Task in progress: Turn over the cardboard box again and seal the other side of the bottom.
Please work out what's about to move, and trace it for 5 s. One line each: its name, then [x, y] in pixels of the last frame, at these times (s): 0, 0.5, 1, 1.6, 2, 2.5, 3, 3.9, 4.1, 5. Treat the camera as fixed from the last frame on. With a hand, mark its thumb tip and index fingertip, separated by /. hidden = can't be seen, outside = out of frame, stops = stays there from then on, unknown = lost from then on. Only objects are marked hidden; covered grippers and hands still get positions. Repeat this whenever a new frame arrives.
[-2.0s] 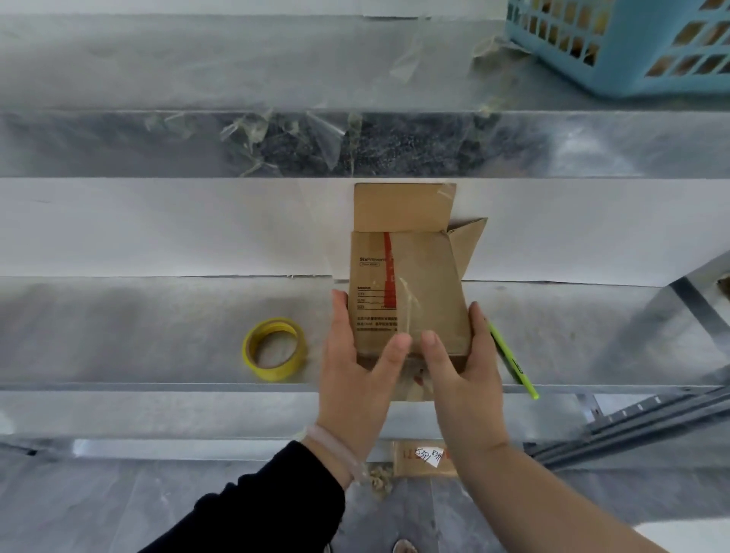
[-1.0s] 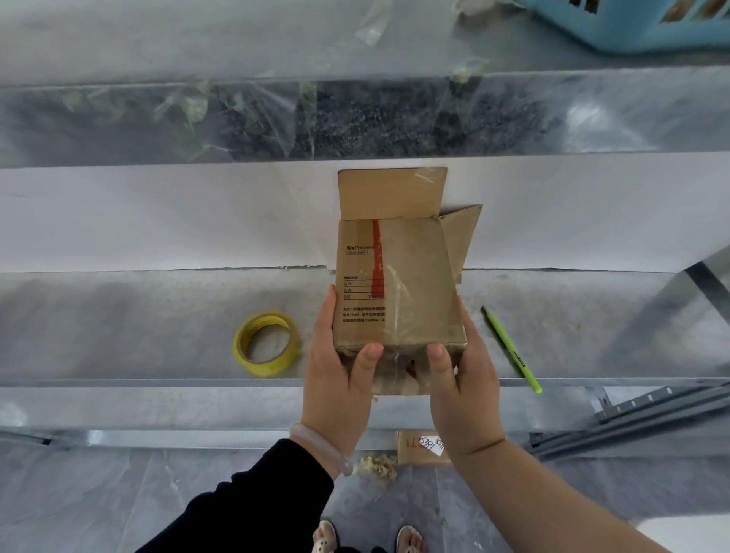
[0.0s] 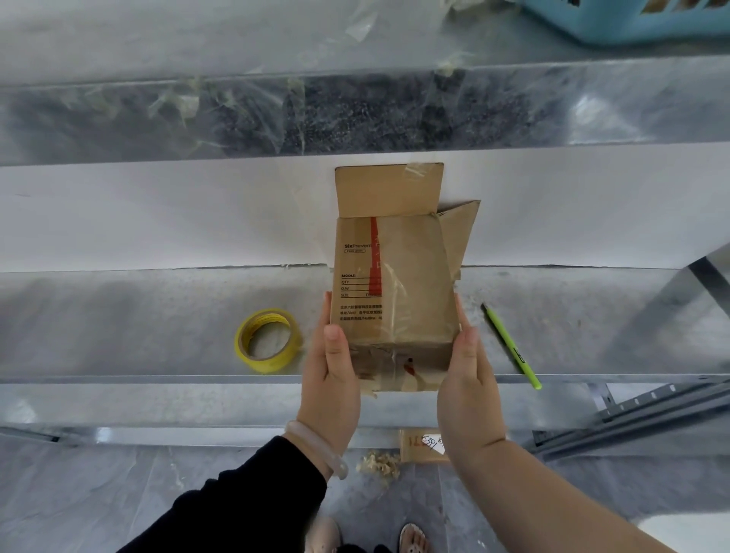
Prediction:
open brown cardboard box with red print: [396, 285] [395, 285] [394, 284] [380, 283] [414, 318] [414, 308] [394, 286] [376, 287] stops
yellow tape roll: [268, 341] [268, 341] [268, 341] [268, 341] [268, 341] [268, 341] [268, 341] [268, 341] [268, 341] [256, 292]
left hand: [334, 325]/[337, 291] [377, 328]/[335, 277] [361, 309]/[362, 286] [347, 326]/[313, 278] [283, 336]/[297, 307] [343, 386]/[349, 370] [356, 385]/[289, 320] [292, 337]/[293, 309] [278, 392]/[274, 362] [235, 324]/[245, 306]
right hand: [466, 324]/[446, 299] [415, 327]/[438, 285] [426, 318]/[433, 283] [470, 349]/[468, 287] [538, 345]/[518, 311] [442, 451]/[506, 316] [378, 394]/[369, 288] [397, 350]/[401, 288] [402, 346]/[407, 281] [285, 296]/[281, 293]

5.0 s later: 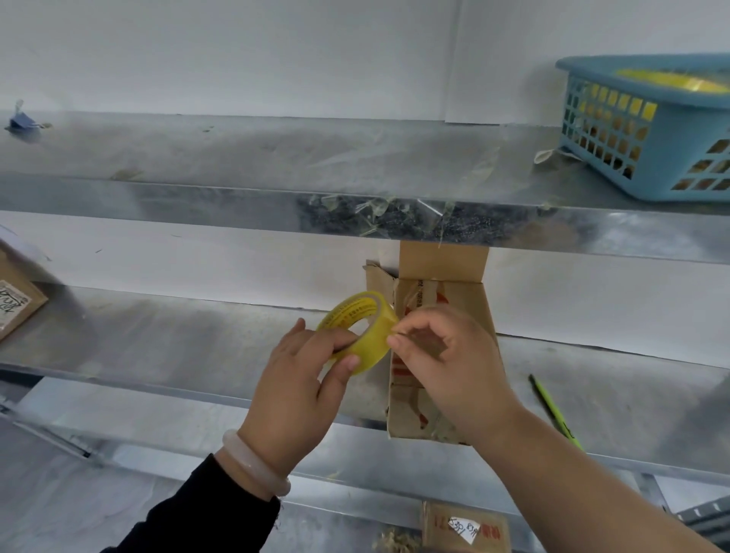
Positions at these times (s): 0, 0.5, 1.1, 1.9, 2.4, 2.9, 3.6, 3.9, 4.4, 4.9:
yellow tape roll: [357, 332] [354, 338] [357, 368] [354, 372] [357, 370] [363, 368] [364, 373] stops
left hand: [354, 353]/[358, 340] [382, 346]/[339, 361] [381, 372]/[341, 382] [383, 378]/[341, 378] [384, 377]/[346, 376] [389, 375]/[352, 375] [391, 379]/[356, 380] stops
right hand: [389, 337]/[389, 334] [427, 326]/[427, 334] [496, 337]/[491, 347] [543, 382]/[535, 386] [538, 378]/[534, 386] [531, 382]/[526, 387] [491, 415]/[502, 426] [558, 387]/[540, 364] [471, 387]/[463, 351] [445, 371]/[436, 344]

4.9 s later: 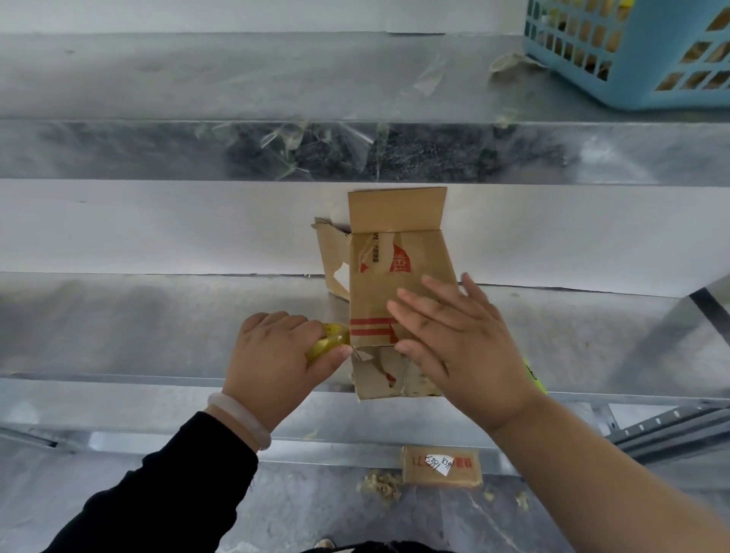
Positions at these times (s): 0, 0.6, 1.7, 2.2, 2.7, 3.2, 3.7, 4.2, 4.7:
yellow tape roll: [324, 342] [313, 352] [297, 348] [292, 348] [304, 367] [313, 362] [309, 370] [302, 366] [299, 370]
left hand: [346, 343]/[312, 351] [329, 354]/[335, 331] [313, 364]/[333, 318] [306, 358]/[316, 335] [318, 355]/[330, 352] [327, 356]/[340, 344] [324, 355]/[331, 340] [320, 352]/[321, 337] [315, 349]/[320, 339]
right hand: [403, 332]/[394, 302] [371, 339]/[358, 321] [347, 347]/[348, 324] [347, 347]/[348, 323] [349, 348]/[348, 320] [351, 348]/[351, 318] stops

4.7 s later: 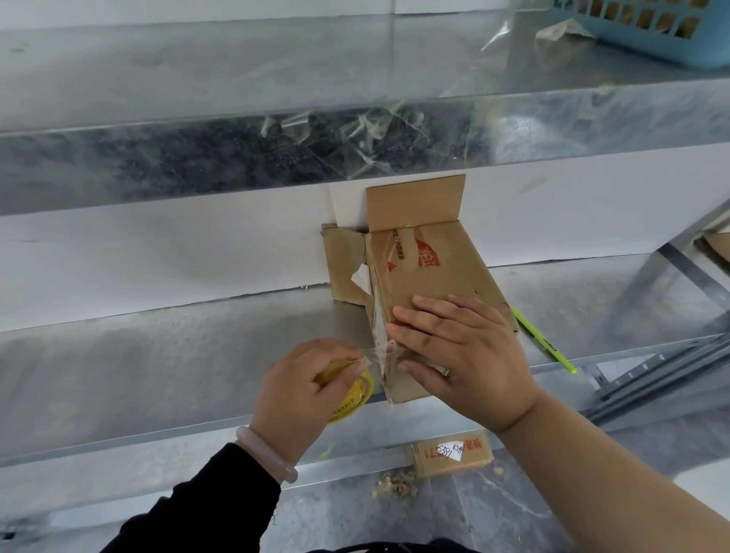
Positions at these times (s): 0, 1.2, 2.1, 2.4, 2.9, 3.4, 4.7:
yellow tape roll: [344, 390] [361, 367] [359, 379] [360, 384] [360, 387] [341, 386] [279, 365]
green utility knife: [543, 340] hidden [550, 316] [428, 378] [398, 372] [407, 370] [546, 329]
left hand: [358, 364]/[359, 352] [378, 350]/[379, 356] [372, 364]/[374, 365] [370, 360]/[375, 357] [374, 366]/[375, 367] [349, 358]/[346, 366] [331, 360]/[311, 328]
right hand: [400, 353]/[392, 323] [486, 326]/[481, 276] [562, 346]/[551, 335] [444, 433]/[420, 369] [433, 444]/[425, 377] [446, 443]/[419, 360] [556, 313]/[548, 282]

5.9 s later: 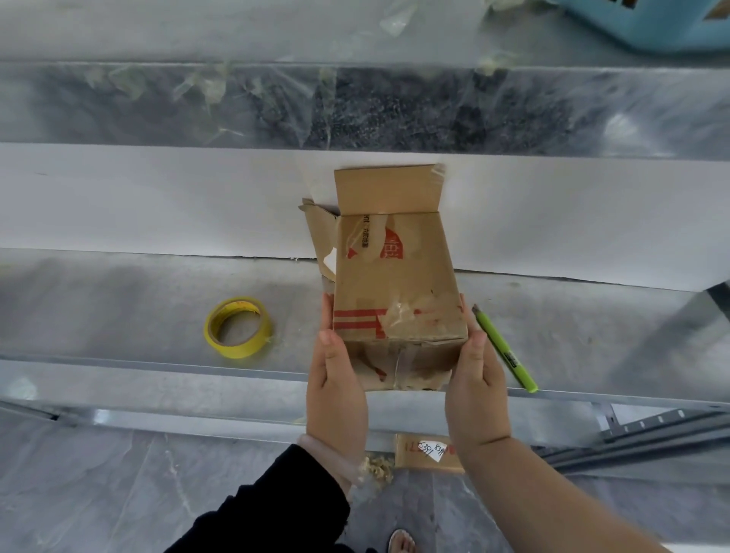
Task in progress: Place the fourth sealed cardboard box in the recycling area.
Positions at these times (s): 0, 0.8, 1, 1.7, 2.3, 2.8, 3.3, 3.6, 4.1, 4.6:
open brown cardboard box with red print: [397, 285] [399, 283] [399, 280] [399, 280] [400, 282] [392, 281] [406, 328] [405, 338] [368, 303] [367, 308]
left hand: [327, 327]/[334, 291] [325, 325]/[341, 295] [387, 308]/[358, 280] [410, 302]/[348, 260] [404, 342]/[354, 290] [347, 315]/[328, 274] [298, 347]/[276, 295] [295, 368]/[318, 337] [290, 306]/[284, 268] [314, 296]/[302, 241]
right hand: [475, 329]/[456, 300] [481, 323]/[447, 302] [432, 313]/[443, 289] [434, 308]/[432, 296] [412, 344]/[445, 291] [452, 312]/[448, 268] [513, 384]/[554, 317] [533, 305]/[531, 281] [443, 262]/[455, 221] [415, 280]/[436, 237]

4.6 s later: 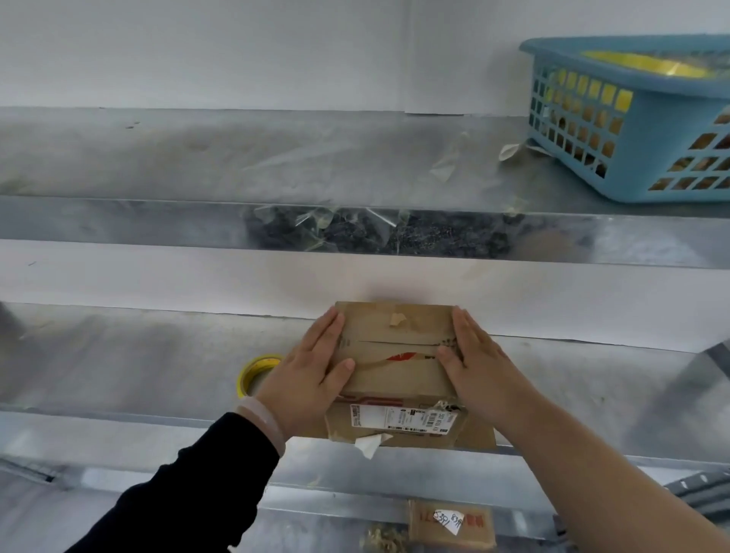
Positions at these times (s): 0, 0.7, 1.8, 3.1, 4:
open brown cardboard box with red print: [396, 367] [397, 366] [400, 366] [395, 375] [398, 387]
left hand: [352, 357]/[341, 307] [381, 340]/[363, 295] [346, 338]/[328, 305] [374, 358]/[333, 333] [329, 411]/[325, 364]
right hand: [440, 342]/[456, 303] [421, 330]/[437, 304] [453, 347]/[472, 311] [410, 362]/[449, 357] [470, 419]/[481, 376]

